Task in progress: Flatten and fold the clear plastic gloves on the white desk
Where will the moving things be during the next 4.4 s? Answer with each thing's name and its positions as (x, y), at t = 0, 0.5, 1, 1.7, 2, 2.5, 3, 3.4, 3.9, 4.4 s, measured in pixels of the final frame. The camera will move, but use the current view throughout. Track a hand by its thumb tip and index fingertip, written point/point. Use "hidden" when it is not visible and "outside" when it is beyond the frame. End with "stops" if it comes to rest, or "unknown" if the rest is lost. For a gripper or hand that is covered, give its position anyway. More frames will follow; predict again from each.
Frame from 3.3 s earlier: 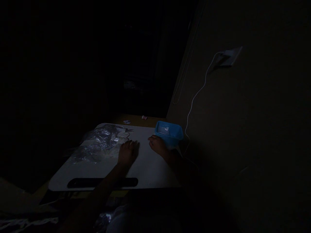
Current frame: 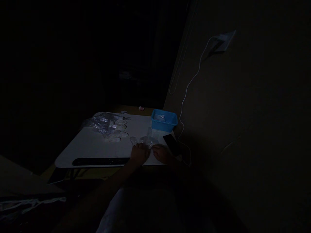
left hand: (149, 150)/(145, 149) (145, 149)/(143, 142) (143, 139)/(142, 135) (144, 145)/(143, 140) stops
right hand: (154, 151)/(150, 150) (159, 145)/(156, 142) (156, 151)/(153, 146) (165, 143)/(171, 139) (165, 143)/(171, 137) (156, 147)/(158, 140) (155, 144)/(156, 137) (156, 148)/(157, 142) (158, 148)/(159, 142) (150, 148)/(148, 141)

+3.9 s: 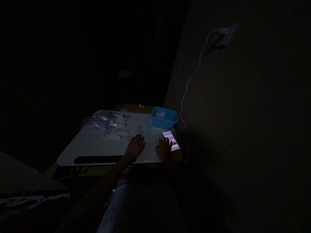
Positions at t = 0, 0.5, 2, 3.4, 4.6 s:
left hand: (144, 143)/(144, 138) (144, 144)/(144, 138) (140, 147)/(142, 140) (130, 137)/(126, 132) (132, 142)/(135, 138)
right hand: (158, 146)/(159, 139) (150, 145)/(148, 139) (151, 141)/(154, 136) (156, 143)/(154, 138) (156, 143)/(154, 138)

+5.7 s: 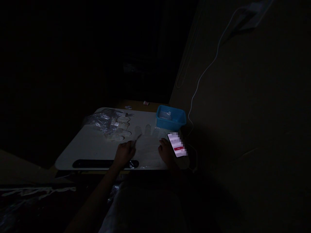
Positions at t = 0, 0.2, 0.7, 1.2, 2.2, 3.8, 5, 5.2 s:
left hand: (133, 148)/(133, 145) (133, 147)/(132, 144) (138, 150)/(138, 143) (134, 147)/(136, 144) (132, 148)/(136, 143) stops
right hand: (161, 146)/(158, 141) (161, 146)/(159, 141) (161, 146)/(159, 141) (161, 146)/(158, 141) (161, 146)/(159, 141) (141, 152)/(144, 143) (161, 137)/(160, 132) (162, 135)/(160, 133)

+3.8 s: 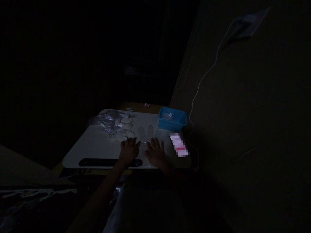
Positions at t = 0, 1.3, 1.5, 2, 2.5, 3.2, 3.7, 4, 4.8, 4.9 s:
left hand: (137, 149)/(141, 142) (139, 148)/(141, 142) (139, 149)/(141, 142) (139, 148)/(141, 142) (139, 146)/(141, 140) (160, 145)/(158, 140) (156, 144)/(155, 140) (157, 145)/(156, 142) (145, 145)/(146, 140) (145, 145)/(146, 139)
right hand: (145, 152)/(147, 143) (164, 137)/(163, 133) (164, 135)/(162, 134) (159, 142)/(159, 130) (162, 145)/(161, 134) (161, 146)/(159, 135) (161, 146)/(157, 138) stops

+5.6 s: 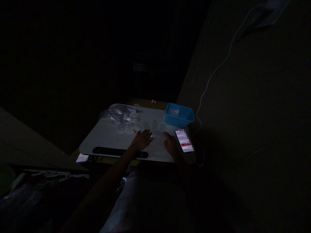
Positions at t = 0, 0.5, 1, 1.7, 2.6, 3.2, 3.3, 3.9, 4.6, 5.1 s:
left hand: (151, 139)/(152, 134) (151, 139)/(152, 134) (151, 139)/(153, 134) (149, 134)/(152, 130) (159, 138)/(159, 135) (159, 137)/(157, 133) (158, 136)/(157, 133) (159, 138)/(160, 133) (162, 138)/(162, 134) (147, 136)/(149, 131)

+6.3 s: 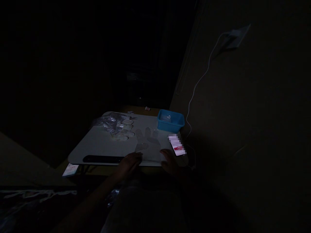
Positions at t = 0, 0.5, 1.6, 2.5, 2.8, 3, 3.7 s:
left hand: (138, 163)/(142, 161) (138, 161)/(141, 156) (137, 153)/(141, 152) (139, 151)/(139, 152) (138, 149)/(138, 150) (139, 147)/(139, 148) (138, 142)/(137, 139)
right hand: (164, 163)/(160, 152) (161, 155)/(158, 157) (159, 154)/(157, 153) (160, 153)/(158, 151) (160, 153)/(159, 153) (159, 151)/(159, 153) (158, 147)/(156, 145)

